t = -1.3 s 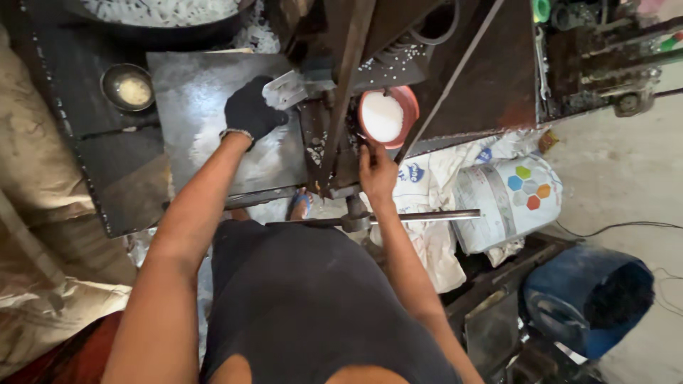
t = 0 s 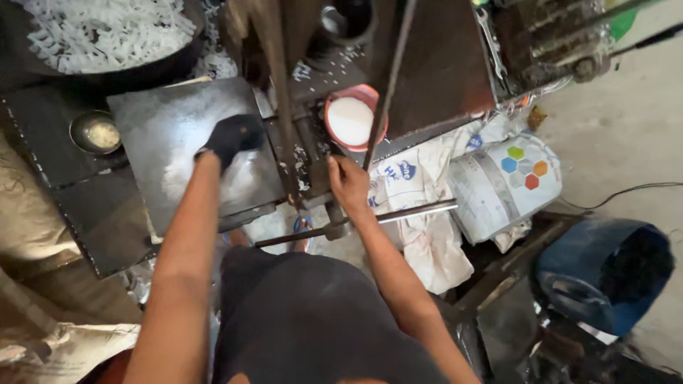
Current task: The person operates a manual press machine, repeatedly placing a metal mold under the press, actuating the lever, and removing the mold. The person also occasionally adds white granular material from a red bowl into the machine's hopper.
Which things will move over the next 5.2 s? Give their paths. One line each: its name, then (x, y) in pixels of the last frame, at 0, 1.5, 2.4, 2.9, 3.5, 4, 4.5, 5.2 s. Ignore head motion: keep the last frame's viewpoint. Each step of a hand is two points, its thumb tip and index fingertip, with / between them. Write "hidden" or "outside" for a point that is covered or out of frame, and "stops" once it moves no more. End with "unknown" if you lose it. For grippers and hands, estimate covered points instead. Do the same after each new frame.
black control lever: (645, 44) (645, 44) (645, 44) outside (624, 8) (628, 17) (631, 20) (629, 62)
left hand: (253, 121)/(260, 122) (254, 300)/(243, 295) (311, 162)/(313, 166) (304, 168)/(307, 171) (300, 171)/(306, 174) (298, 170)/(305, 173) (300, 172)/(305, 174) (299, 179)/(296, 179)
right hand: (331, 159)/(334, 161) (436, 174)/(420, 184) (624, 80)/(637, 73) outside outside outside outside (646, 46)/(636, 62)

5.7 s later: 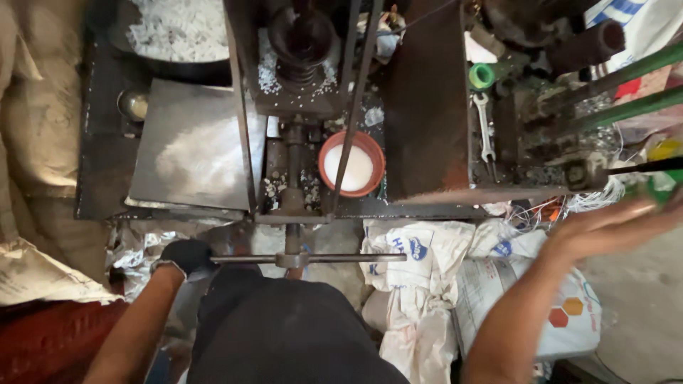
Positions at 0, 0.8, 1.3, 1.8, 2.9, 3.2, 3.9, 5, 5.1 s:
steel mold block with pins: (272, 127) (272, 127) (272, 127) (272, 127) (238, 116) (207, 131) (203, 127) (195, 131) (195, 130)
steel T-bar screw handle: (292, 260) (309, 255) (295, 250) stops
left hand: (215, 267)/(206, 260) (239, 246)/(234, 245) (231, 217)/(245, 212) (221, 169)/(229, 172) (243, 133)/(228, 106) (207, 150)/(188, 121) (204, 149)/(186, 120) (169, 171)/(176, 167) (170, 181)/(177, 174)
right hand: (619, 206)/(642, 202) (434, 256)/(413, 264) (174, 236)/(177, 235) (259, 179)/(255, 187) (324, 128)/(323, 123) (321, 128)/(320, 124) (340, 134)/(350, 131) (189, 156)/(231, 131) (191, 163)/(231, 136)

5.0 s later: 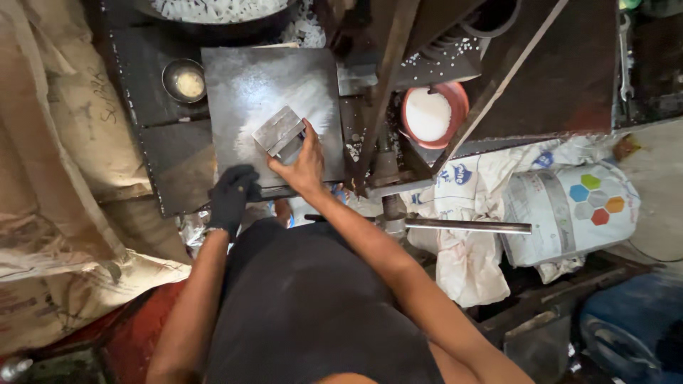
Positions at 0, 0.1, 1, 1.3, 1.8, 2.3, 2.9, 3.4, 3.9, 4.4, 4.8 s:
steel mold block with pins: (280, 132) (279, 132) (284, 132) (281, 136) (277, 143) (289, 147) (314, 149) (274, 139) (272, 131) (266, 135) (265, 134)
white molded plastic piece: hidden hidden hidden hidden hidden hidden hidden hidden (284, 142) (309, 145) hidden
left hand: (249, 177)/(251, 170) (254, 188)/(254, 176) (360, 97)/(356, 85) (350, 95)/(342, 89) (289, 168)/(268, 117) (295, 131)/(300, 117) (313, 171)/(321, 128) (263, 114)/(262, 110) (253, 111)/(256, 110) (230, 135)/(235, 129) (281, 165)/(237, 127)
right hand: (271, 159)/(308, 119) (274, 164)/(308, 125) (406, 156)/(408, 152) (404, 154)/(407, 150) (409, 152)/(411, 145) (408, 151)/(411, 150) (409, 154)/(412, 154) (313, 168)/(314, 163) (292, 151)/(288, 154) (318, 152)/(312, 155) (274, 87)/(258, 55)

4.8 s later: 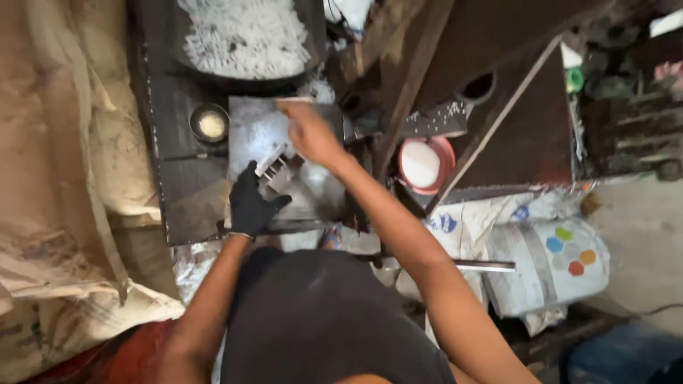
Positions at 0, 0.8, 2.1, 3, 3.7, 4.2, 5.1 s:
steel mold block with pins: (275, 171) (279, 173) (279, 173) (335, 136) (358, 126) hidden hidden
steel T-bar screw handle: (388, 261) (388, 261) (388, 261) (388, 261) (388, 261) (388, 261) (371, 268)
left hand: (287, 199)/(252, 163) (311, 208)/(305, 204) (261, 192)/(253, 180) (333, 160)/(326, 130) (360, 143)/(342, 118) (364, 137)/(363, 121) (306, 197)/(307, 199)
right hand: (290, 131)/(280, 104) (363, 211)/(364, 206) (296, 189)/(314, 168) (408, 191)/(411, 187) (405, 192)/(407, 194) (407, 194)/(409, 196) (395, 242)/(393, 241)

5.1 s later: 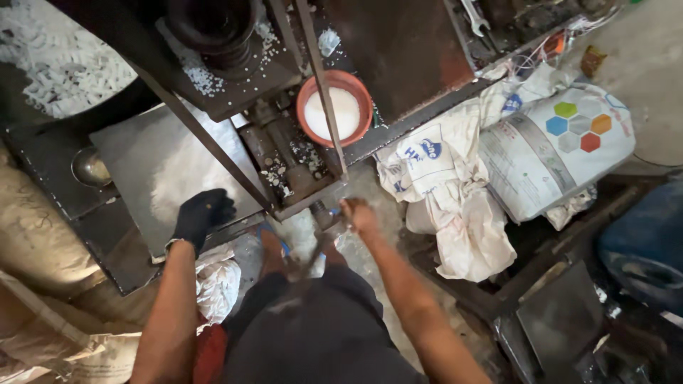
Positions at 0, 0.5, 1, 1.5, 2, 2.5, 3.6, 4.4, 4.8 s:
steel T-bar screw handle: (326, 237) (339, 224) (332, 233) (347, 216) (337, 234) (337, 234) (337, 234) (332, 230) (341, 224)
left hand: (219, 196)/(226, 196) (283, 258)/(284, 257) (273, 266)/(269, 265) (275, 170)/(268, 158) (267, 160)/(271, 158) (267, 170)/(274, 170) (267, 170)/(273, 170) (264, 280)/(254, 278) (264, 274)/(262, 269)
right hand: (343, 200)/(344, 199) (446, 179)/(425, 173) (452, 162)/(429, 177) (442, 133)/(429, 146) outside outside outside (537, 83)/(547, 66) (448, 148)/(439, 158)

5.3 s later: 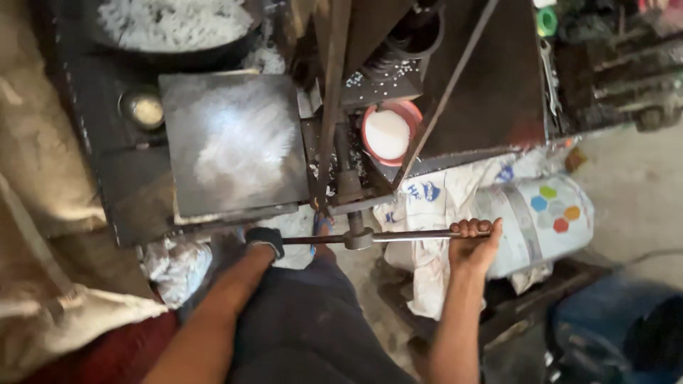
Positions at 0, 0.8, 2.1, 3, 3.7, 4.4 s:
steel mold block with pins: (308, 102) (308, 102) (259, 131) (242, 155) (227, 153) (224, 154)
left hand: (280, 250)/(275, 247) (232, 187)/(240, 186) (265, 149)/(242, 121) (247, 174)/(220, 146) (235, 166)/(205, 151) (208, 226)/(207, 212)
right hand: (498, 222)/(480, 234) (253, 250)/(255, 249) (344, 109)/(343, 106) (382, 122)/(379, 114) (334, 172)/(334, 166) (228, 192)/(259, 149)

